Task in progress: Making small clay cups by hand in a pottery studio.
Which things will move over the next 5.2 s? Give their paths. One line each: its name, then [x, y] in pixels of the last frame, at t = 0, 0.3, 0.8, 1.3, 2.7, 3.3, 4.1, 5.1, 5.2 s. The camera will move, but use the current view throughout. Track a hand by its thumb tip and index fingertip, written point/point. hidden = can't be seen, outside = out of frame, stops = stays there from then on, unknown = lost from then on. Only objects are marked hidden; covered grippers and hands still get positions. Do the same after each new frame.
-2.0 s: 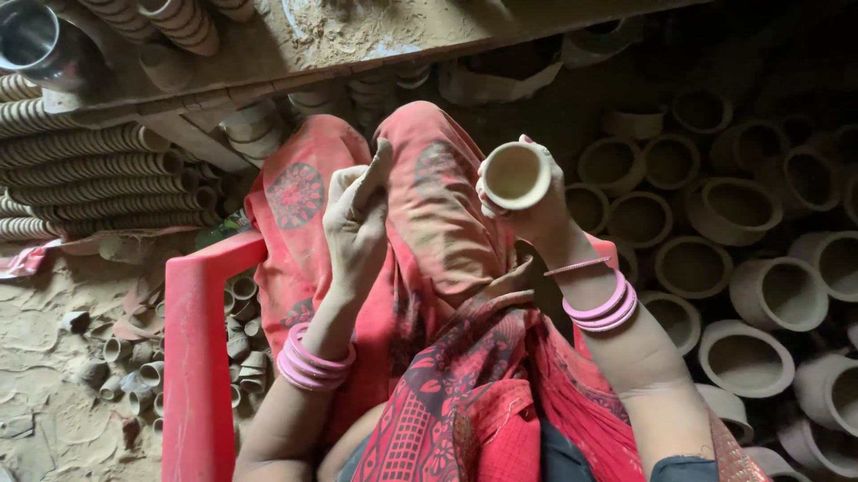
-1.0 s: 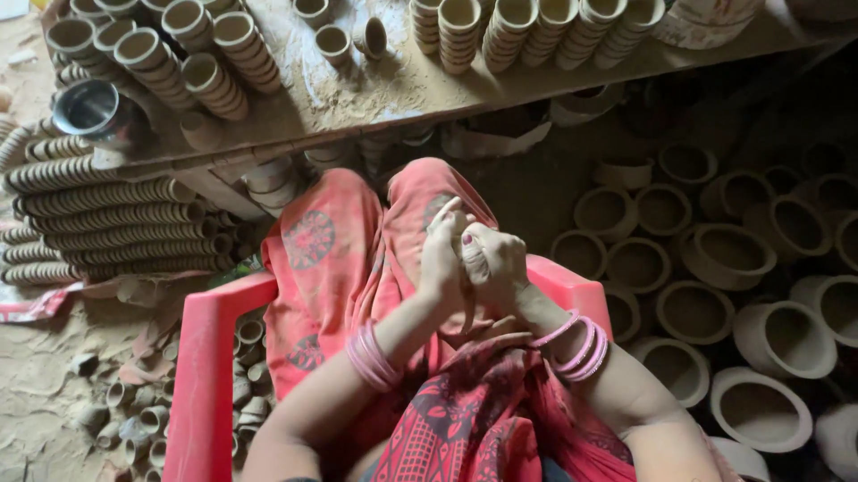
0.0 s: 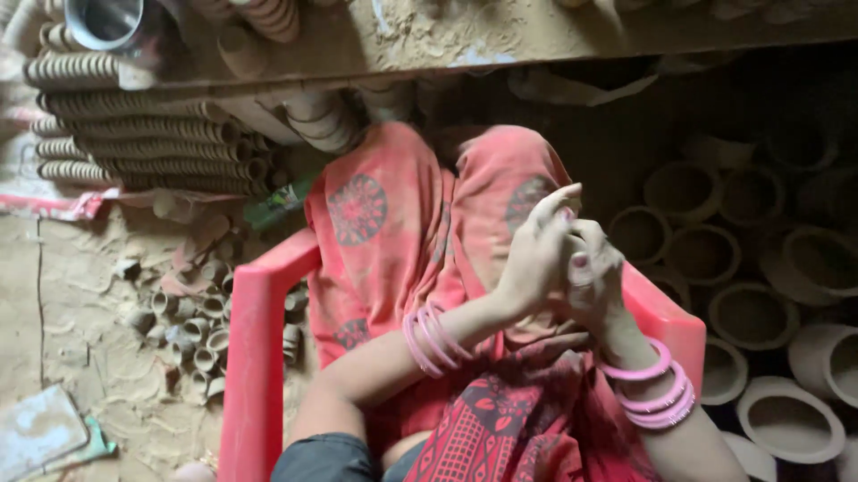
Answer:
small clay cup: hidden hidden hidden [548, 280] [640, 233] [568, 230] [609, 228] [615, 247] [613, 250]
clay-stained wiping cloth: [509, 231] [509, 213] [502, 230] [567, 214] [455, 164] [538, 207] [523, 211] [523, 253] [517, 260]
left hand: [565, 223]/[577, 196] [567, 282]/[600, 250] [557, 192]/[574, 175] [561, 198]/[582, 202] [468, 169]/[482, 143] [523, 184]/[566, 182] [481, 173]/[523, 169] [556, 258]/[582, 244] [577, 274]/[601, 257]
right hand: [557, 247]/[557, 235] [541, 252]/[547, 234] [537, 253]/[546, 229] [579, 258]/[544, 244] [602, 238]/[642, 219] [572, 247]/[645, 209] [591, 262]/[628, 199] [670, 221]/[603, 218] [669, 224]/[599, 221]

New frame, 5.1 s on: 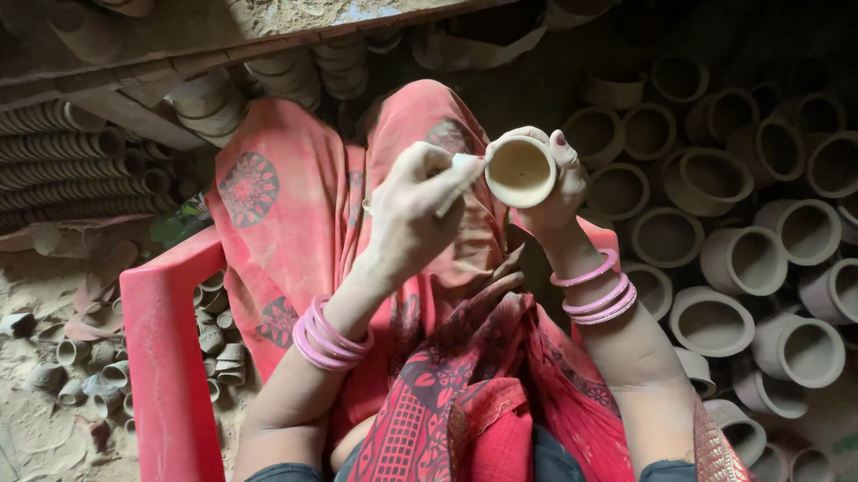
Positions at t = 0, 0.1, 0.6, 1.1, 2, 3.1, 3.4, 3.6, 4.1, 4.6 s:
clay-stained wiping cloth: [426, 185] [422, 193] [420, 196] [423, 199] [427, 184] [431, 168] [425, 178] [432, 167] [398, 196] [401, 192]
left hand: [461, 185]/[479, 162] [484, 198]/[501, 172] [498, 212]/[514, 170] [504, 215]/[507, 186] [499, 222]/[506, 206] [500, 221]/[501, 206] [496, 224]/[498, 215] [502, 222]/[509, 209] [472, 214]/[503, 203] [485, 213]/[498, 187]
right hand: [565, 133]/[506, 145] [564, 136]/[503, 148] [554, 141]/[502, 154] [543, 143]/[493, 162] [498, 170]/[499, 160] [501, 171]/[508, 163] [501, 172]/[510, 159] [497, 174]/[509, 159] [492, 177]/[502, 161] [486, 181]/[494, 164]

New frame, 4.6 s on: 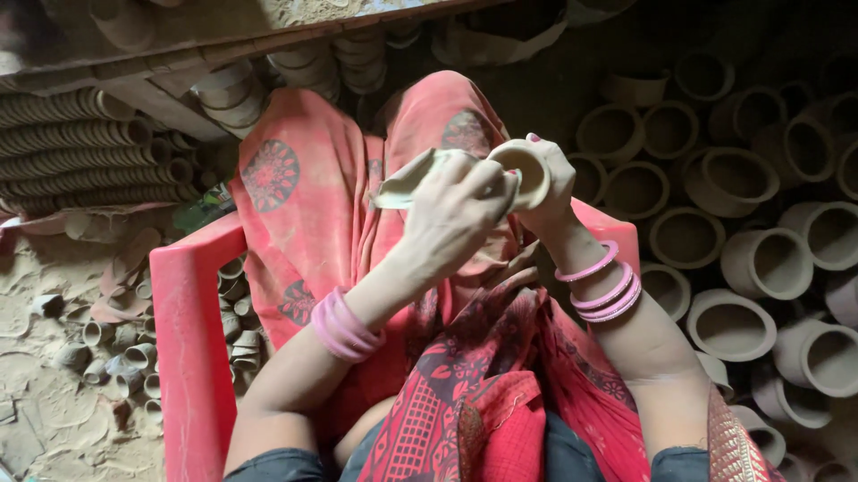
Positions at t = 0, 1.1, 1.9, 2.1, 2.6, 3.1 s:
clay-stained wiping cloth: [413, 182] [438, 207] [445, 231] [441, 160] [438, 191] [436, 221]
left hand: [496, 203]/[509, 178] [511, 207]/[520, 196] [520, 210]/[537, 203] [504, 209]/[510, 197] [519, 219]/[534, 198] [506, 207]/[519, 200]
right hand: [497, 173]/[506, 156] [541, 145]/[510, 160] [547, 144]/[512, 156] [540, 144]/[515, 160] [531, 142]/[507, 156] [526, 152]/[509, 160]

